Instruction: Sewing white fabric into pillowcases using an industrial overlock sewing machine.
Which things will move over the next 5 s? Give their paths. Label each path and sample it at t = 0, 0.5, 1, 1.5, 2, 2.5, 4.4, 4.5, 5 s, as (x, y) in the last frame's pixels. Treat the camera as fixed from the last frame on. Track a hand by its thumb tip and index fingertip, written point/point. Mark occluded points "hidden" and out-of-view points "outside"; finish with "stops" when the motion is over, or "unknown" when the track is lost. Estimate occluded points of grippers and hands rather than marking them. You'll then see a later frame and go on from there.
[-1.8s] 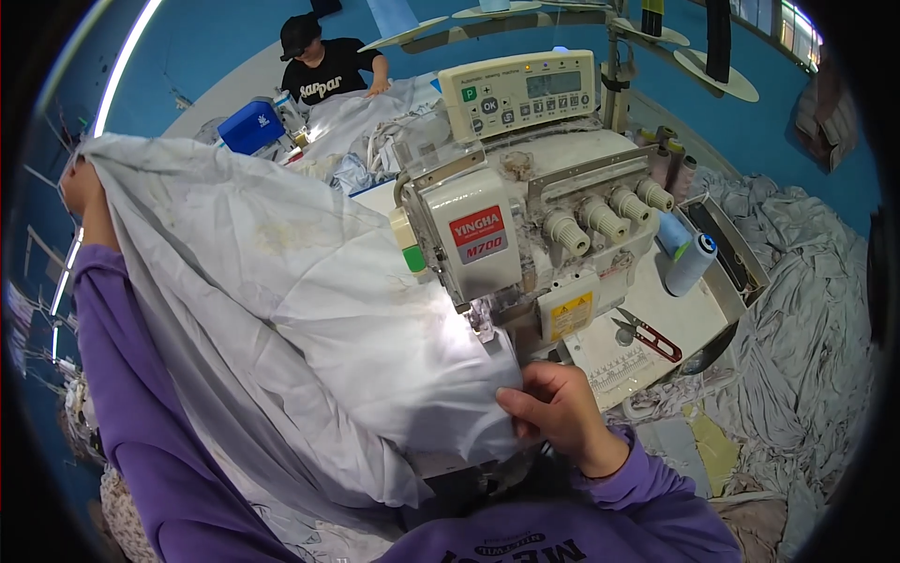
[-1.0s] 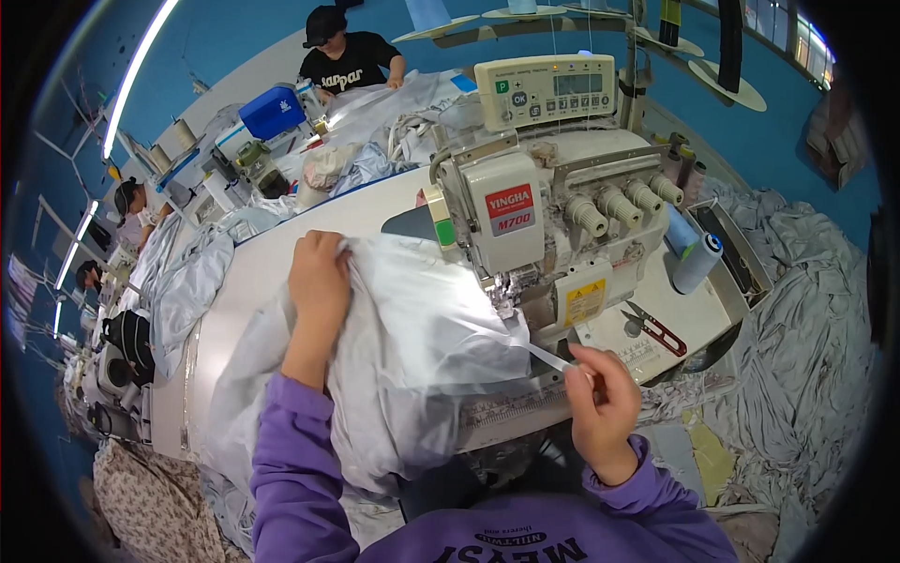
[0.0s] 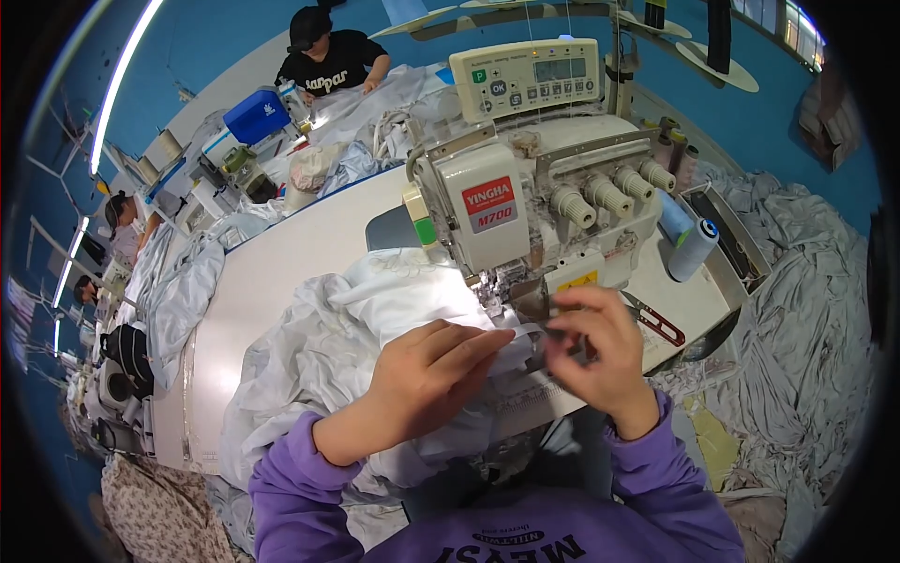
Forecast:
white fabric piece: (352, 352) (350, 354) (373, 351) (365, 342) (326, 370) (452, 418) (383, 427) (418, 407) (420, 382)
left hand: (483, 356)/(502, 339) (472, 374)/(502, 350) (480, 397)/(491, 362) (450, 376)/(485, 338) (429, 330)/(430, 284) (402, 336)/(420, 312) (454, 355)/(464, 316) (420, 363)/(405, 315) (307, 419)/(298, 420)
right hand: (553, 343)/(553, 318) (513, 452)/(503, 459) (519, 359)/(523, 387) (508, 365)/(518, 359) (468, 490)/(489, 465) (636, 444)/(616, 436) (513, 370)/(516, 382) stops

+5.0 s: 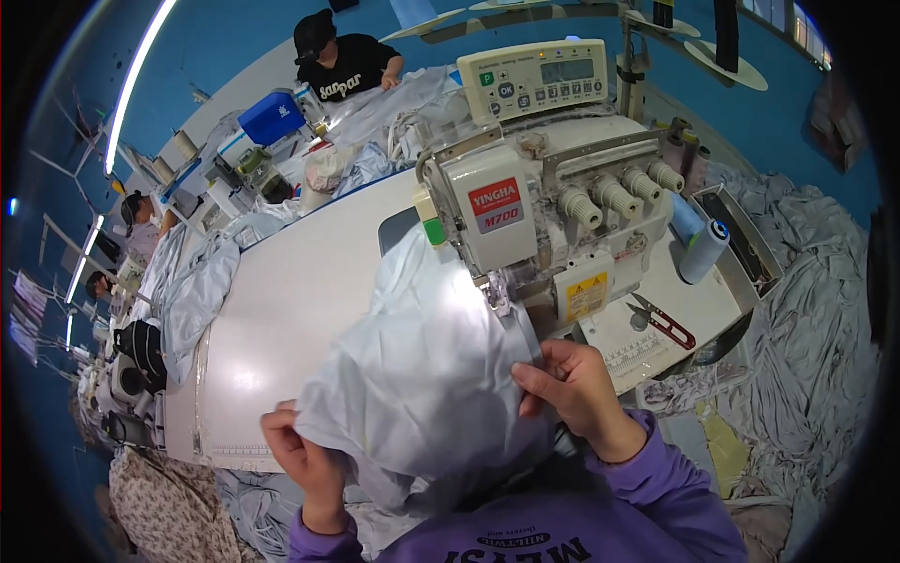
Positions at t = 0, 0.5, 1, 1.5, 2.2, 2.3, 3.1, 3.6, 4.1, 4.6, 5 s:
white fabric piece: (429, 380) (399, 352) (380, 302) (386, 309) (383, 368) (381, 373) (355, 434) (345, 447) (304, 520) (453, 419) (418, 388)
left hand: (317, 414)/(308, 415) (247, 296)/(250, 296) (210, 102)/(219, 87) (291, 102)/(290, 87) (468, 491)/(449, 468) (448, 489)/(433, 472) (276, 459)/(277, 443) (364, 508)/(340, 498) (255, 523)/(232, 472) (382, 479)/(357, 450) (212, 395)/(206, 382)
right hand: (517, 368)/(525, 381) (517, 370)/(527, 378) (520, 373)/(523, 378) (515, 370)/(512, 374) (514, 408)/(493, 388) (516, 420)/(493, 406) (377, 529)/(361, 506) (308, 484)/(263, 474) (368, 493)/(338, 439) (602, 506)/(602, 475) (533, 463)/(536, 448)

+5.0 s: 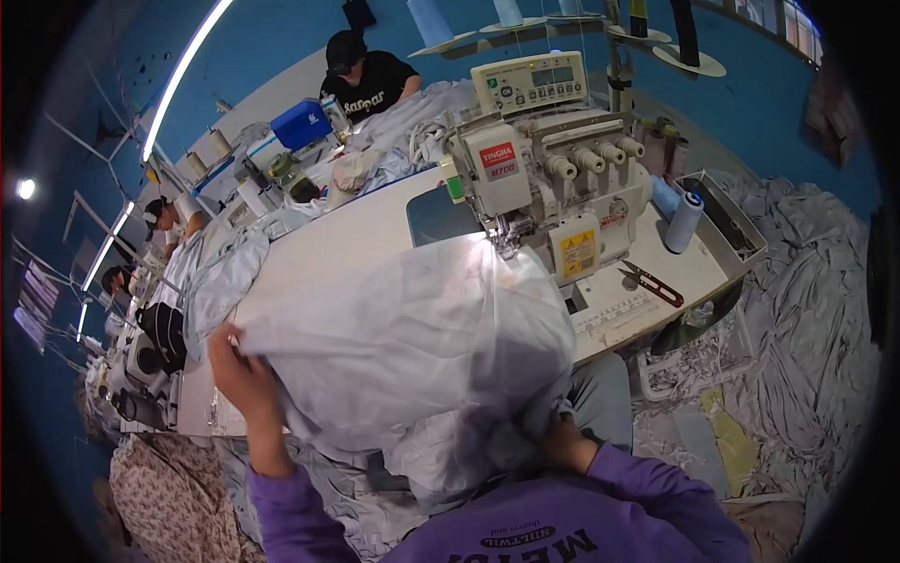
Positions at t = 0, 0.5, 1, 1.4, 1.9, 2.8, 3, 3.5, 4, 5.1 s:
white fabric piece: (429, 352) (419, 341) (433, 355) (421, 347) (431, 341) (409, 294) (405, 284) (388, 257) (372, 228) (416, 302)
left hand: (238, 345)/(235, 330) (418, 421)/(399, 390) (313, 334)/(313, 327) (315, 344)/(316, 337) (317, 338)/(317, 332) (279, 199)/(280, 206) (273, 166)/(273, 171) (258, 91)/(250, 98) (232, 32)/(219, 36) (301, 265)/(299, 275)
right hand: (537, 442)/(539, 427) (536, 335)/(542, 316) (558, 447)/(560, 429) (529, 315)/(533, 304) (519, 307)/(526, 325) (515, 311)/(525, 324) (517, 312)/(525, 324) (515, 318)/(525, 328) (514, 316)/(528, 330) (515, 310)/(524, 322)

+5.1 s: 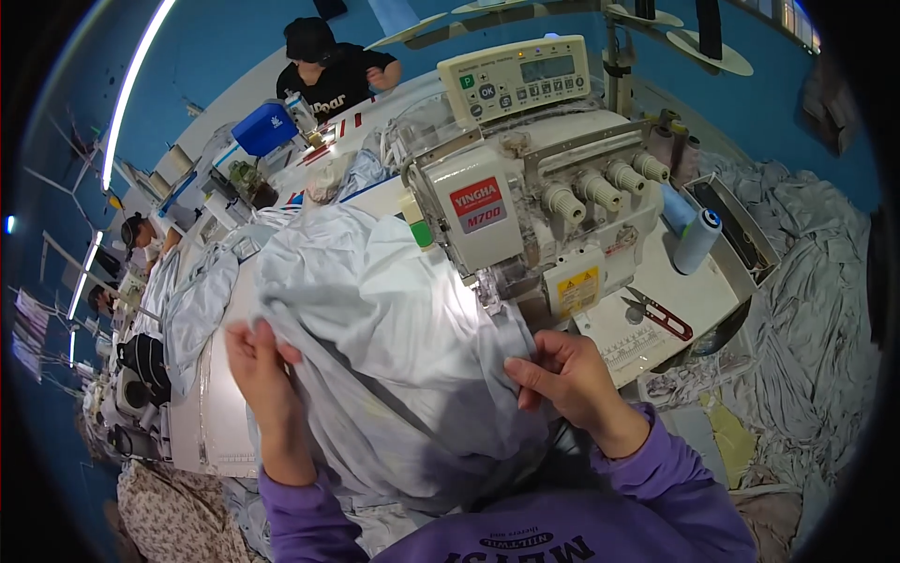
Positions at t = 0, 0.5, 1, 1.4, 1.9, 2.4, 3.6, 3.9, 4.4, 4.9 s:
white fabric piece: (394, 359) (395, 350) (388, 353) (377, 333) (340, 303) (308, 288) (347, 341) (343, 341) (349, 339) (358, 335)
left hand: (260, 319)/(261, 327) (385, 407)/(374, 374) (264, 268)/(255, 264) (223, 192)/(216, 192) (182, 88)/(175, 89) (124, 55)/(117, 59) (489, 414)/(503, 392) (488, 386)/(504, 357) (485, 379)/(505, 358) (475, 394)/(492, 383)
right hand: (509, 366)/(521, 376) (509, 367)/(519, 377) (513, 366)/(522, 374) (512, 368)/(521, 377) (510, 370)/(529, 380) (507, 373)/(526, 383) (522, 365)/(517, 371) (525, 361)/(521, 367) (526, 365)/(534, 384) (528, 362)/(537, 350)

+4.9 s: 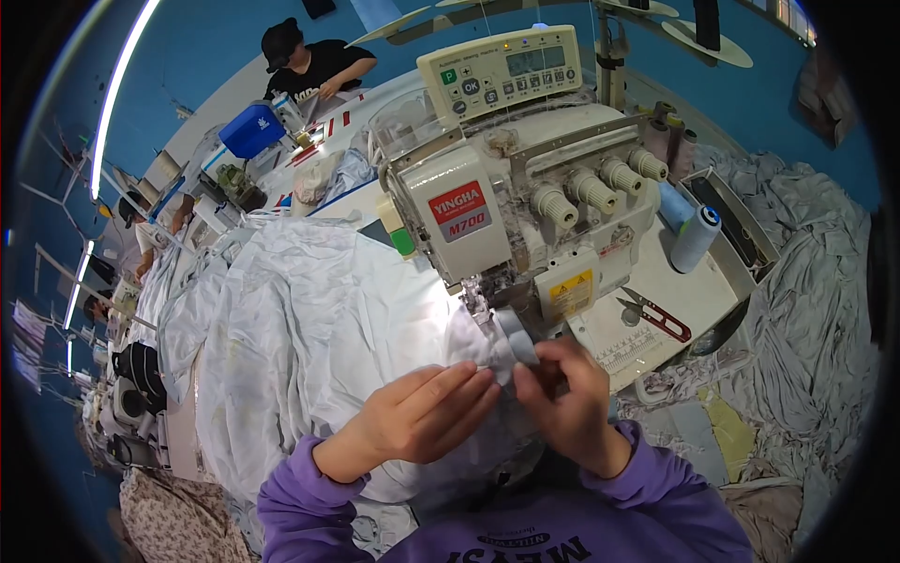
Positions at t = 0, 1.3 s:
white fabric piece: (345, 345) (302, 370)
left hand: (465, 403)/(481, 392) (385, 336)/(396, 307)
right hand: (518, 370)/(528, 357) (480, 487)/(488, 485)

